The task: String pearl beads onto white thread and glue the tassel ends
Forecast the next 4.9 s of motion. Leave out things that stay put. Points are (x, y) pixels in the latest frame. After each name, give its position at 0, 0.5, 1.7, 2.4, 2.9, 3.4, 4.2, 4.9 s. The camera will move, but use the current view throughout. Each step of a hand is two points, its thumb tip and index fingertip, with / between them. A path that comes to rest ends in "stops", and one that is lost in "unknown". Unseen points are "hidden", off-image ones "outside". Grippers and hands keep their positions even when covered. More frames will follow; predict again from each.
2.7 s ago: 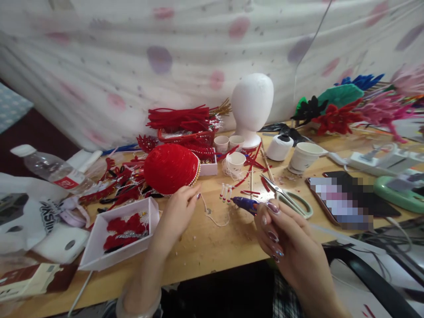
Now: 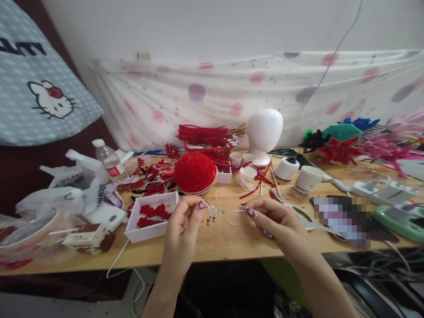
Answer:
small beaded tassel: (211, 214) (220, 225) hidden (201, 200) (214, 200) stops
loose white thread: (229, 220) (229, 220) (221, 209) (230, 225) (226, 227) (227, 232) (222, 232) (242, 240)
left hand: (204, 202)/(206, 207) (210, 211)/(215, 219) unknown
right hand: (245, 209)/(244, 213) (237, 221)/(242, 231) (233, 216)/(231, 221) (242, 227)/(240, 234) (234, 227)/(233, 233) (235, 225)/(232, 234) (235, 225)/(231, 215) (268, 232)/(246, 223)

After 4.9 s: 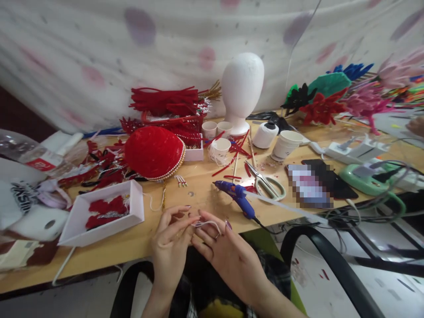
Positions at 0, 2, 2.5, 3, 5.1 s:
left hand: (193, 221)/(198, 221) (170, 225)/(168, 248) (171, 187)/(175, 181) (173, 184)/(172, 184) unknown

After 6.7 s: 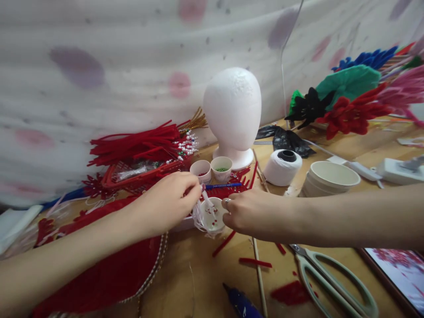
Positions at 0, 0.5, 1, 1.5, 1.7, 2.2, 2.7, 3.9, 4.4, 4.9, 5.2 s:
bundle of beaded white threads: (202, 210) (185, 205) (167, 196) (165, 195) (166, 199) (183, 192) (196, 210) (181, 213) stops
single white thread strand: hidden hidden hidden (204, 199) (204, 204) (213, 180) (213, 195) hidden hidden hidden hidden
left hand: (203, 186)/(191, 202) (196, 181)/(191, 202) (176, 162)/(155, 189) (174, 166)/(152, 192) (180, 170)/(165, 201) (196, 172)/(187, 198) (212, 204)/(187, 215) unknown
right hand: (238, 218)/(239, 225) (228, 217)/(213, 205) (209, 221)/(201, 221) (216, 207)/(209, 212) (227, 211)/(212, 205) (216, 187)/(226, 194) (219, 193)/(237, 195) unknown

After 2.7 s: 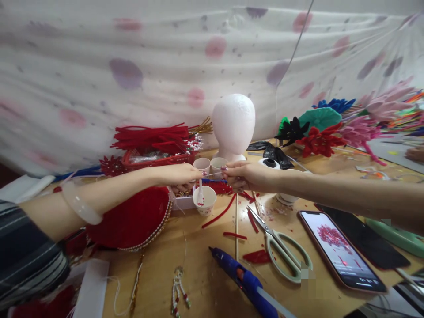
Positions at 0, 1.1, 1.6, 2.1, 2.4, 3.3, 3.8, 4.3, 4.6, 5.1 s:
small beaded tassel: (179, 292) (179, 292) (179, 292) (174, 281) outside outside outside outside outside (178, 317)
bundle of beaded white threads: (197, 188) (184, 192) stops
single white thread strand: (213, 174) (193, 185) (187, 266) outside outside (180, 301) outside outside outside outside
left hand: (211, 181)/(194, 185) (172, 185)/(143, 209) (174, 291)/(175, 291) (162, 277)/(168, 282) (136, 313)/outside outside outside outside outside outside

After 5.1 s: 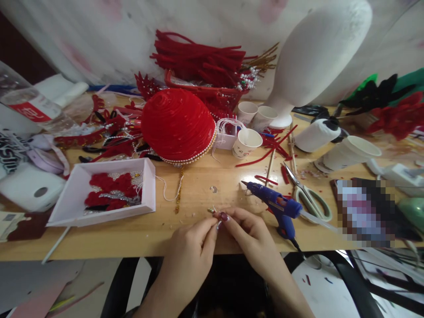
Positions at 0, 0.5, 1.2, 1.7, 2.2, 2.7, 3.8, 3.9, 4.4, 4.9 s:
small beaded tassel: (216, 215) (214, 225) (220, 229) (215, 226) (212, 228) (221, 228) (226, 218) (225, 219) (212, 215) (210, 212)
single white thread strand: (219, 222) (216, 224) (221, 221) (220, 219) (219, 222) (221, 225) (198, 222) (198, 215) (217, 214) (213, 216)
left hand: (216, 224)/(224, 234) (212, 205)/(218, 214) (215, 214)/(217, 223) (204, 208)/(205, 216) (212, 219)/(212, 212) (214, 218)/(218, 232) (218, 214)/(221, 223) (217, 216)/(220, 220) (193, 209)/(178, 193) (208, 219)/(216, 223)
right hand: (218, 214)/(213, 222) (215, 229)/(221, 244) (226, 214)/(228, 238) (231, 214)/(229, 232) (223, 220)/(223, 239) (228, 227)/(225, 239) (231, 213)/(231, 225) (231, 212)/(230, 225) (220, 209)/(222, 224) (215, 208)/(217, 224)

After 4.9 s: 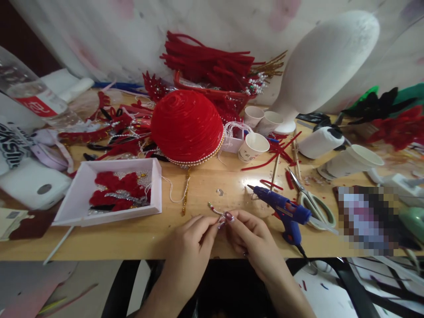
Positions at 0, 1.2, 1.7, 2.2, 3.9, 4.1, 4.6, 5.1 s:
single white thread strand: (222, 220) (219, 225) (226, 231) (226, 234) (221, 224) (226, 223) (227, 220) (220, 210)
left hand: (216, 223)/(224, 226) (212, 213)/(209, 230) (220, 222)/(217, 236) (225, 240)/(223, 256) (171, 220)/(174, 215) (221, 217)/(220, 220) (218, 210)/(220, 222) (212, 203)/(216, 209)
right hand: (226, 212)/(226, 228) (229, 226)/(220, 227) (219, 240)/(209, 235) (215, 233)/(209, 233) (222, 226)/(210, 220) (223, 225)/(208, 216) (224, 226)/(209, 215) (231, 214)/(218, 214)

